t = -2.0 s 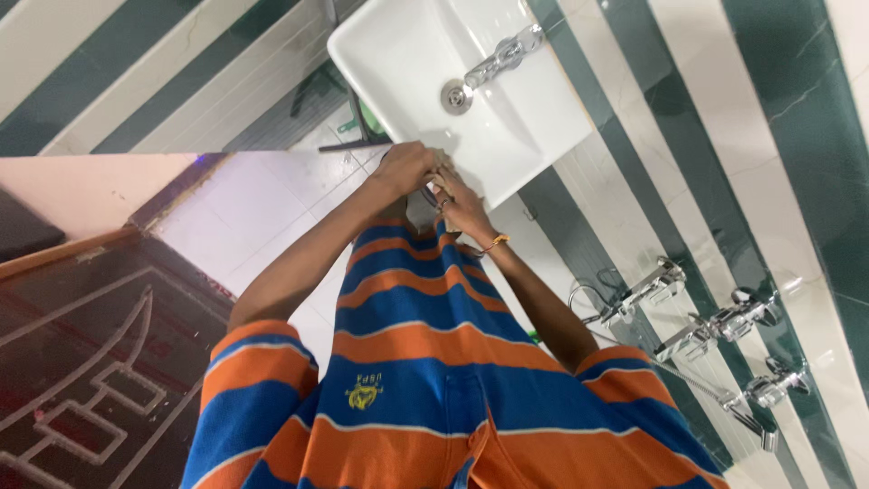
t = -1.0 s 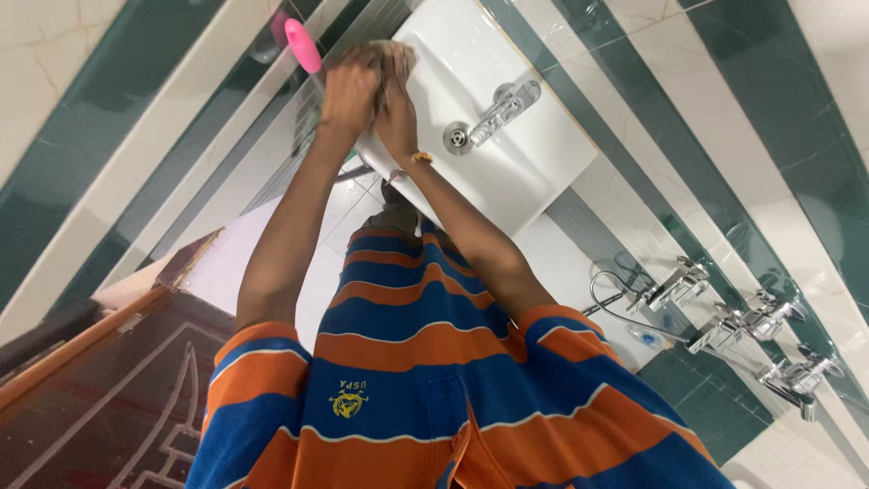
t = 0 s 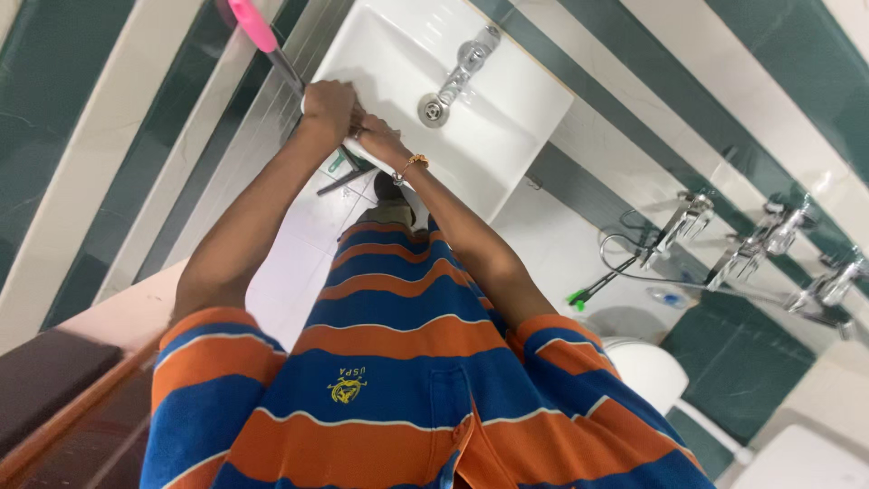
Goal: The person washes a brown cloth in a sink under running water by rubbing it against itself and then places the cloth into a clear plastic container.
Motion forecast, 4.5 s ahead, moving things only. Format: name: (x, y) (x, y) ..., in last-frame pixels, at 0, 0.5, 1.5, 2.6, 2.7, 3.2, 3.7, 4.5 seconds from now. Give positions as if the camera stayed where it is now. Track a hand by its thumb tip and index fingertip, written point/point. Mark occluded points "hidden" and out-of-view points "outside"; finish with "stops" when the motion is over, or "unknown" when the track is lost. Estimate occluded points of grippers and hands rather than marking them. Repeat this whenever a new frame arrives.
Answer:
brown cloth: (357, 120) (471, 137) (417, 144) (433, 146) (431, 139) (482, 184) (466, 131) (458, 138)
left hand: (341, 119)/(339, 104) (455, 150)/(471, 129) (407, 165)/(409, 151) (446, 162)/(437, 142) (442, 161)/(435, 141) (480, 210)/(477, 194) (478, 151)/(470, 131) (466, 163)/(458, 138)
right hand: (351, 133)/(344, 122) (478, 166)/(462, 145) (424, 162)/(421, 143) (453, 170)/(442, 153) (455, 170)/(444, 152) (500, 206)/(485, 193) (480, 151)/(473, 143) (484, 161)/(465, 138)

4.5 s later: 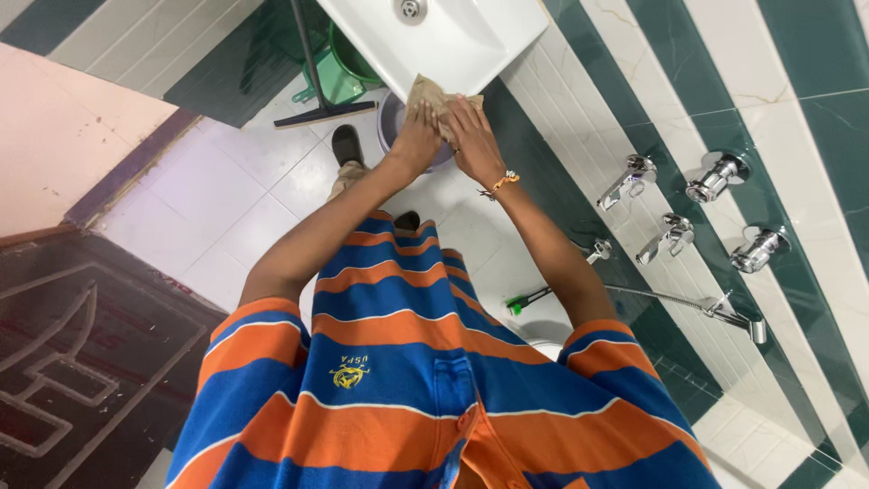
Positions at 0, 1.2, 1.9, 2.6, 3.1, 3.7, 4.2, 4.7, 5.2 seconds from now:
brown cloth: (437, 106) (368, 33) (413, 125) (415, 158) (474, 121) (438, 170) (382, 181) (315, 64) outside
left hand: (439, 134)/(438, 106) (370, 48)/(363, 44) (406, 134)/(400, 141) (396, 179)/(413, 153) (455, 141)/(458, 111) (420, 190)/(425, 163) (348, 191)/(354, 163) (322, 127)/(310, 79) (397, 30)/(396, 1)
right hand: (457, 138)/(445, 108) (370, 80)/(368, 42) (418, 167)/(418, 135) (435, 199)/(413, 176) (501, 144)/(465, 127) (450, 204)/(430, 183) (388, 206)/(387, 173) (331, 86)/(328, 60) (414, 8)/outside

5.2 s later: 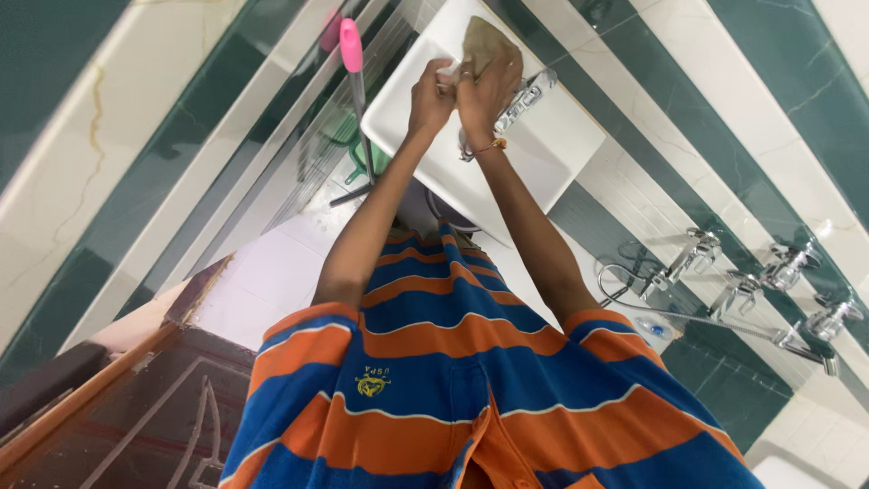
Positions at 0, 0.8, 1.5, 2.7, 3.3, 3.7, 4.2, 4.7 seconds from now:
brown cloth: (486, 48) (461, 11) (419, 41) (497, 120) (521, 169) (481, 151) (463, 107) (447, 71)
left hand: (454, 85)/(449, 63) (434, 61)/(431, 64) (408, 91)/(410, 97) (476, 118)/(479, 110) (507, 153)/(492, 145) (462, 138)/(473, 138) (417, 96)/(446, 82) (421, 56)/(442, 48)
right hand: (468, 63)/(500, 43) (431, 43)/(446, 1) (404, 80)/(402, 32) (493, 142)/(494, 117) (540, 174)/(529, 160) (518, 152)/(500, 146) (483, 114)/(480, 107) (466, 98)/(460, 80)

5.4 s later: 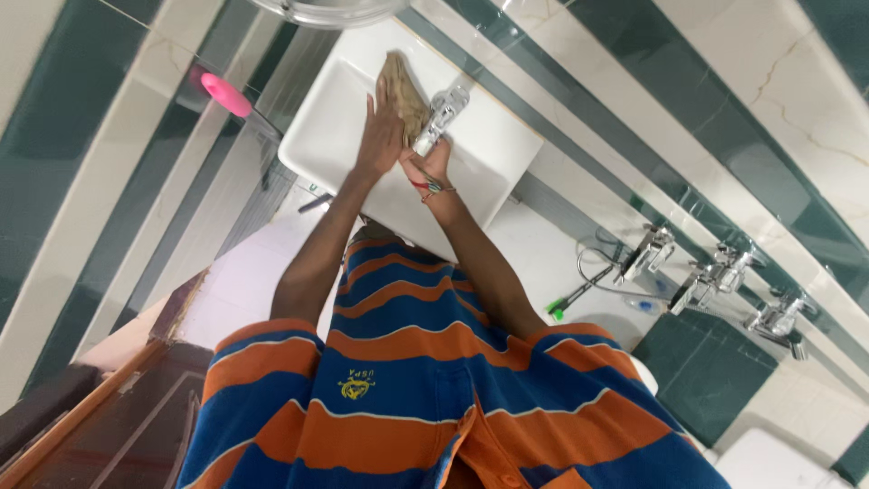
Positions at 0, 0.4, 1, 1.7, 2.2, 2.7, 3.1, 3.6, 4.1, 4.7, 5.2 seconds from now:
brown cloth: (402, 98) (442, 98) (412, 121) (452, 141) (462, 148) (472, 134) (474, 124) (501, 216) (477, 220) (441, 85) (399, 33)
left hand: (404, 122)/(402, 112) (437, 112)/(439, 99) (413, 150)/(417, 131) (460, 182)/(467, 149) (448, 192)/(456, 156) (473, 235)/(475, 211) (477, 242)/(482, 220) (478, 232)/(458, 204) (459, 205)/(449, 198) (372, 172)/(357, 129) (389, 72)/(384, 37)
right hand: (419, 141)/(417, 116) (449, 198)/(431, 197) (483, 193)/(470, 190) (463, 163)/(457, 163) (464, 191)/(472, 154) (479, 149)/(472, 114) (470, 144)/(462, 124) (514, 206)/(501, 201) (488, 204)/(479, 197) (453, 109)/(457, 85) (428, 48)/(425, 29)

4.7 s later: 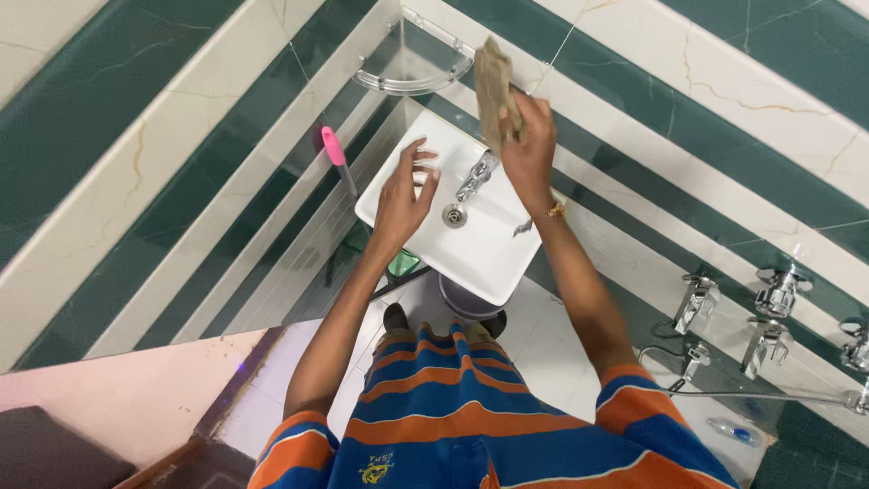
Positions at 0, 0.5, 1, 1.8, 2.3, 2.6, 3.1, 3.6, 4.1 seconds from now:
brown cloth: (494, 92) (452, 62) (452, 42) (450, 43) (465, 51) (455, 27) (461, 33) (468, 32) (469, 38)
left hand: (437, 174)/(423, 138) (447, 91)/(442, 62) (438, 75)/(439, 49) (459, 82)/(447, 48) (466, 90)/(459, 88) (460, 67)/(453, 36) (451, 66)/(453, 56) (470, 78)/(463, 64) (471, 65)/(459, 64)
right hand: (506, 111)/(508, 90) (474, 75)/(470, 61) (474, 65)/(471, 48) (471, 68)/(466, 48) (486, 78)/(478, 57) (471, 51)/(466, 37) (484, 53)/(469, 38) (497, 42)/(484, 34) (495, 50)/(474, 49)

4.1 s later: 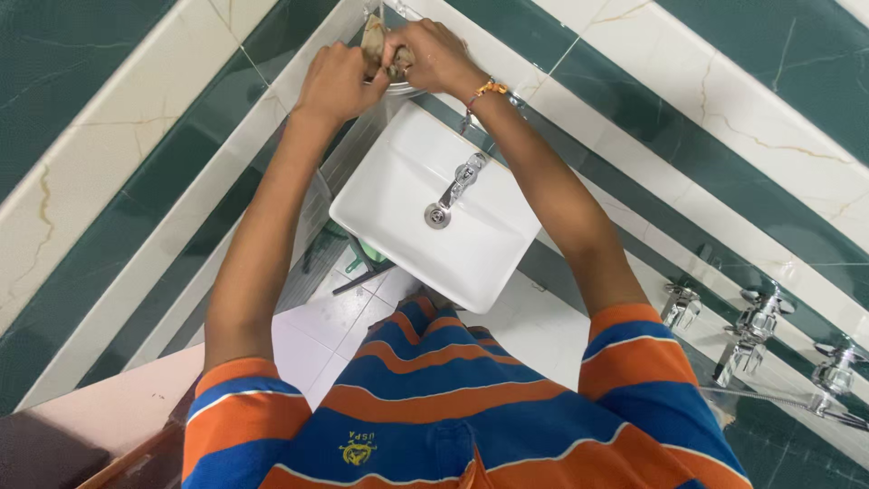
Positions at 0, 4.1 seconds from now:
brown cloth: (382, 49) (414, 22)
left hand: (383, 77)/(373, 75) (396, 33)/(385, 7)
right hand: (411, 63)/(387, 60) (448, 45)/(448, 25)

